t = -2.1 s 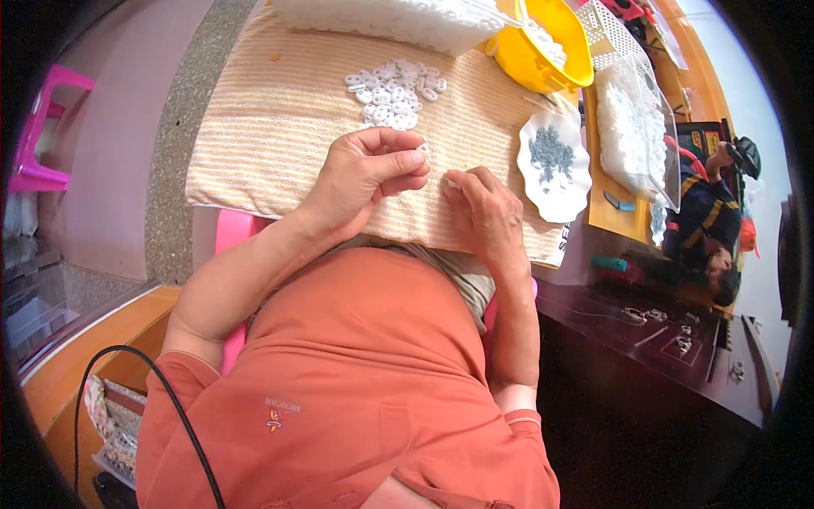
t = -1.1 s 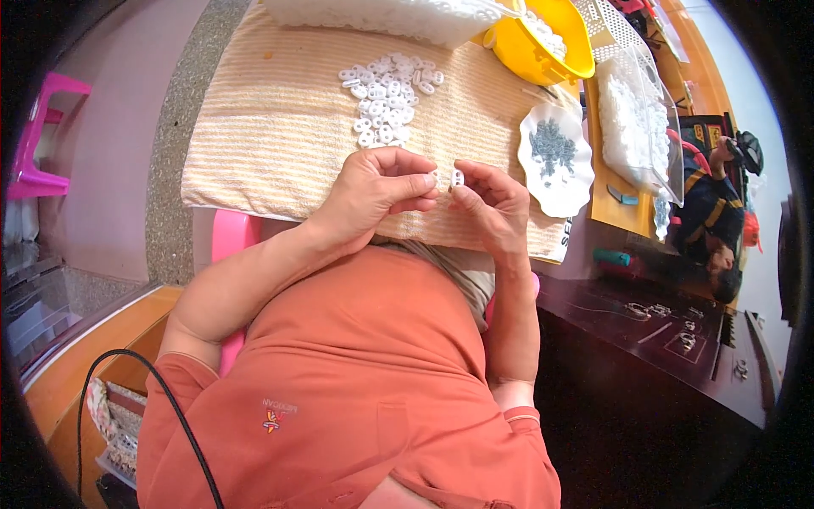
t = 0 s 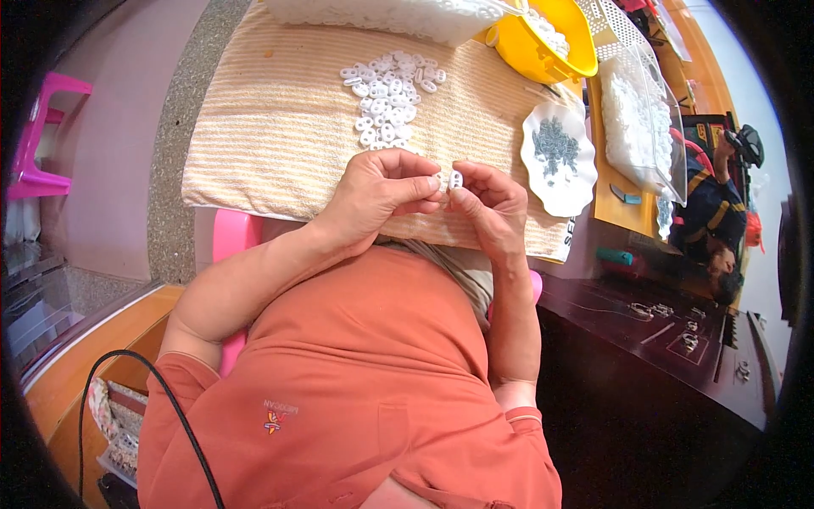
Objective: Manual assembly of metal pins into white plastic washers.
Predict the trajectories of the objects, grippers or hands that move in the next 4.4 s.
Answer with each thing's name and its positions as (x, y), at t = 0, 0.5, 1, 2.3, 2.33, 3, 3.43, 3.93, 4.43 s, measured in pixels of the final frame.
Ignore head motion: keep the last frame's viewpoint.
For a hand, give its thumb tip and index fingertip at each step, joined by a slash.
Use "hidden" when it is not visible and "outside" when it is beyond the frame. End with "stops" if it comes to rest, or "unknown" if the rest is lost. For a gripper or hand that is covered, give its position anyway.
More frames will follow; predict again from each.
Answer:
white oval two-hole plastic housing: (455, 181) (456, 180) (452, 181) (451, 186) (451, 187) (450, 189) (450, 192) (454, 195) (459, 201)
small white plastic insert: hidden (442, 183) (441, 182) (441, 188) (442, 188) (441, 190) (441, 191) (445, 195) (450, 200)
right hand: (454, 192)/(454, 167) (453, 191)/(453, 166) (450, 192)/(451, 168) (453, 198)/(448, 172) (453, 199)/(448, 172) (452, 203)/(446, 176) (452, 204)/(447, 177) (455, 209)/(451, 181) (459, 216)/(459, 185)

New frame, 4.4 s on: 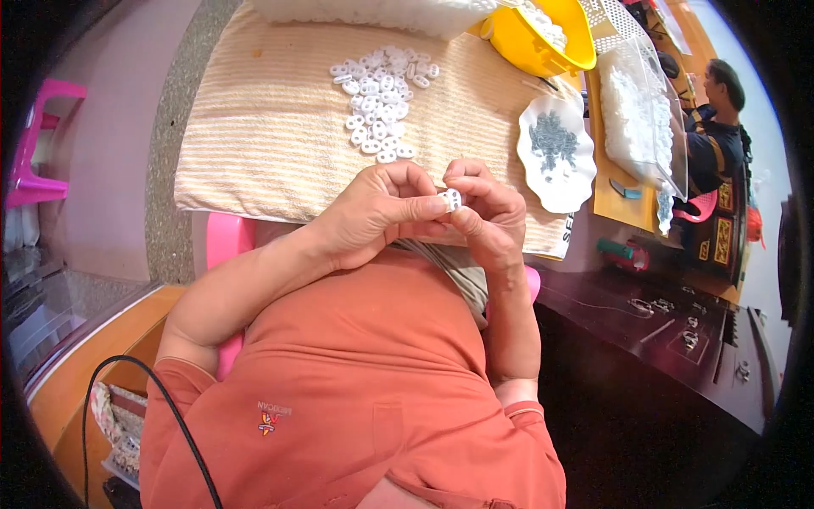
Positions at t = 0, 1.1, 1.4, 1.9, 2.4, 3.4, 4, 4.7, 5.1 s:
white oval two-hole plastic housing: (453, 200) (446, 199) (450, 197) (617, 125) hidden hidden hidden hidden hidden
small white plastic insert: hidden hidden hidden hidden hidden (397, 180) (412, 173) (434, 165) (434, 169)
left hand: (438, 200)/(435, 197) (437, 200)/(433, 201) (440, 200)/(436, 200) (437, 196)/(433, 199) (425, 175)/(420, 179) (365, 101)/(363, 107) (376, 111)/(372, 116) (430, 173)/(436, 164) (431, 172)/(437, 166)
right hand: (453, 215)/(453, 184) (447, 216)/(443, 186) (450, 209)/(450, 185) (612, 127)/(625, 115) (555, 75)/(561, 60) (403, 187)/(408, 175) (422, 183)/(422, 173) (450, 164)/(435, 166) (455, 165)/(438, 170)

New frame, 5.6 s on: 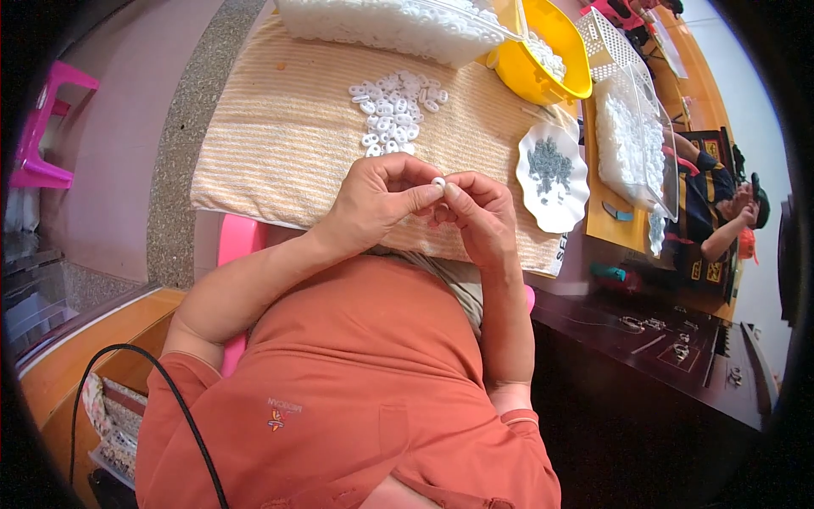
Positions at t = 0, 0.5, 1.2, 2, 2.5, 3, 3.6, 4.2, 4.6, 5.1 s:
small white plastic insert: (438, 183) (436, 188) (435, 201) (433, 176) (438, 195) (444, 206) (444, 209) stops
left hand: (438, 191)/(442, 180) (435, 196)/(433, 188) (427, 205)/(431, 194) (429, 179)/(432, 181) (433, 190)/(433, 193) (437, 201)/(435, 202) (439, 207)/(435, 207) (440, 208)/(436, 211) (438, 210)/(438, 211) (439, 209)/(440, 205)
right hand: (453, 187)/(438, 186) (452, 144)/(452, 137) (431, 132)/(434, 124) (439, 191)/(438, 174) (493, 212)/(497, 200) (568, 195)/(573, 184) (569, 191)/(564, 183) (557, 193)/(558, 184) (562, 193)/(562, 187) (547, 193)/(545, 191)

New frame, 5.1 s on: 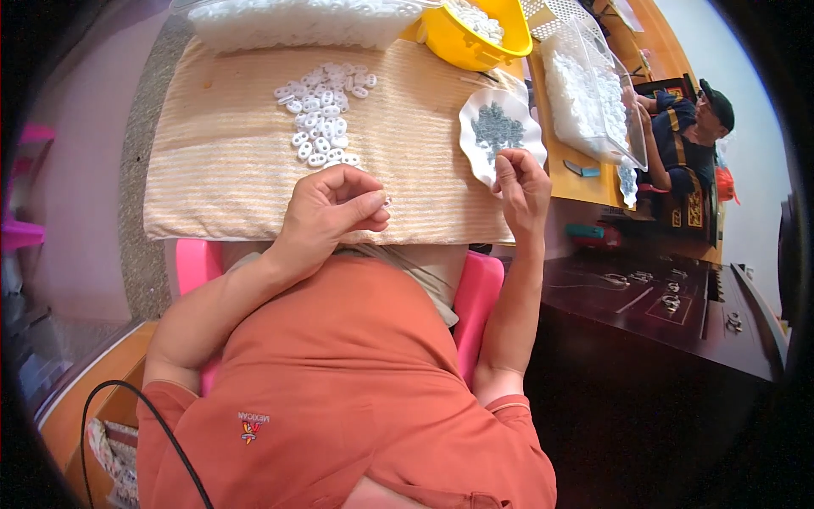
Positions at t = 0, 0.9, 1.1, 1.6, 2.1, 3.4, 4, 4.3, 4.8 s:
small white plastic insert: (387, 200) (388, 199) (387, 199) (386, 202) (385, 205) (355, 155) (341, 140) (343, 143) (354, 154)
tiny gray metal pin: (500, 153) (393, 192) (392, 192) (392, 197) hidden hidden hidden hidden hidden
white oval two-hole plastic housing: (351, 159) (351, 159) (351, 159) (351, 159) (351, 159) hidden hidden (356, 178) (387, 173)
left hand: (378, 195)/(379, 191) (380, 201)/(387, 188) (381, 201)/(388, 190) (383, 205)/(387, 194) (384, 211)/(390, 201) (345, 158)/(352, 147) (331, 142)/(335, 133) (335, 147)/(338, 138) (346, 158)/(350, 148)
right hand: (498, 160)/(496, 158) (401, 196)/(397, 195) (400, 197)/(396, 195) (397, 200)/(394, 200) (394, 202)/(388, 208) (407, 192)/(404, 179) (360, 181)/(370, 173) (375, 184)/(380, 178) (414, 177)/(407, 166)

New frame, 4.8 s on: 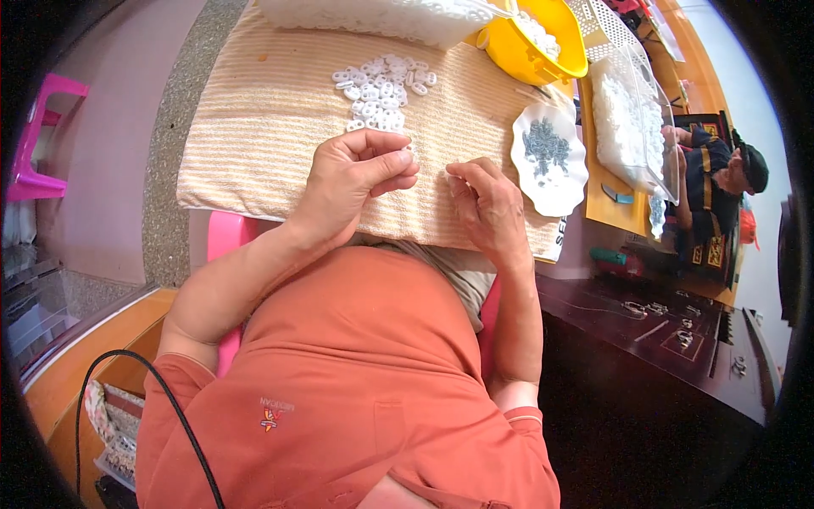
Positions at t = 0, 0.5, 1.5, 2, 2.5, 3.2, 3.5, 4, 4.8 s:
small white plastic insert: (411, 150) (421, 166) (426, 182) (428, 186) (430, 190) stops
white oval two-hole plastic housing: (449, 174) (452, 176) (459, 178) (452, 183) (449, 186) (448, 186) (449, 188) (445, 190) (441, 192)
left hand: (403, 153)/(407, 143) (412, 168)/(416, 159) (420, 182)/(422, 174) (422, 185)/(425, 177) (425, 189)/(428, 181) (427, 194)/(430, 185) unknown
right hand: (462, 181)/(457, 169) (472, 185)/(467, 168) (457, 189)/(457, 167) (453, 194)/(448, 170) (451, 196)/(446, 171) (451, 196)/(445, 172) (452, 198)/(444, 174) (449, 200)/(443, 175) (444, 203)/(437, 179)

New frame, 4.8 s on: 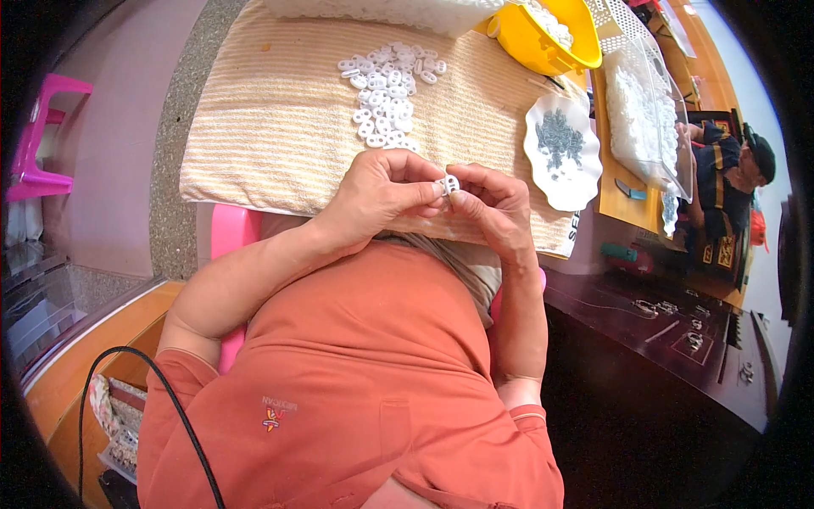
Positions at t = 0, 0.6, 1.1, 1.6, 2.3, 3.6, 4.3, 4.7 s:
white oval two-hole plastic housing: (452, 185) (452, 187) (453, 190) (453, 191) (455, 192) (452, 189) (549, 112) hidden
left hand: (438, 188)/(443, 180) (439, 191)/(443, 182) (441, 192)/(443, 186) (441, 192)/(443, 188) (444, 193)/(444, 189) (445, 190)/(440, 188) (447, 198)/(444, 196) (451, 196)/(448, 196)
right hand: (454, 196)/(447, 170) (455, 199)/(447, 174) (459, 200)/(448, 177) (461, 199)/(449, 176) (459, 204)/(450, 180) (454, 203)/(449, 180) (550, 116)/(548, 109) (591, 56)/(594, 48)

